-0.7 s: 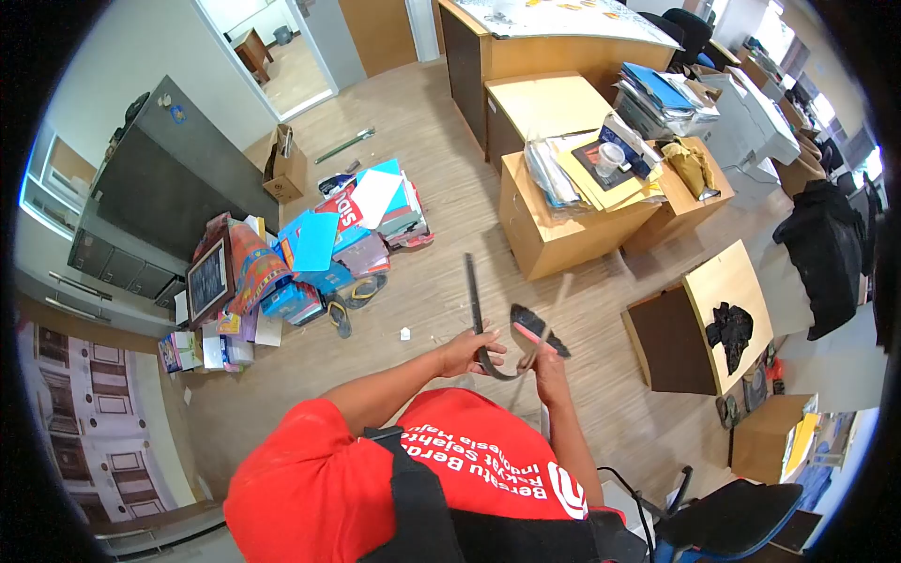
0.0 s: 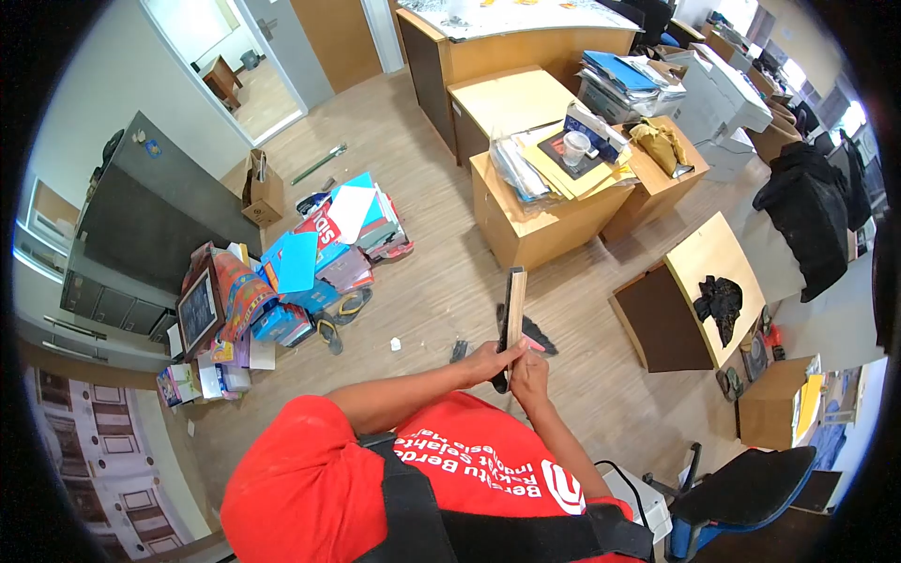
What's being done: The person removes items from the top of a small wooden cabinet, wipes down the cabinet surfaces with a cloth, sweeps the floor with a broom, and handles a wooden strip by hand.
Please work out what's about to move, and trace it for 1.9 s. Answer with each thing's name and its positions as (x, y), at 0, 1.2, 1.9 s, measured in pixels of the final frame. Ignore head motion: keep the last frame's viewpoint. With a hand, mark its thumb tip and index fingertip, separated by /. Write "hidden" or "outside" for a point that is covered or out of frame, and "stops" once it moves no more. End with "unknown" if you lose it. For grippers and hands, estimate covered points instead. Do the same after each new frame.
thin wooden strip: (512, 324) (507, 324) (509, 301)
broom with black bristles: (529, 342) (537, 349) (549, 362)
left hand: (524, 339)/(526, 355) (508, 316)/(523, 317) (533, 317)/(532, 295)
right hand: (520, 346)/(511, 362) (543, 340)/(514, 356) (532, 363)/(525, 342)

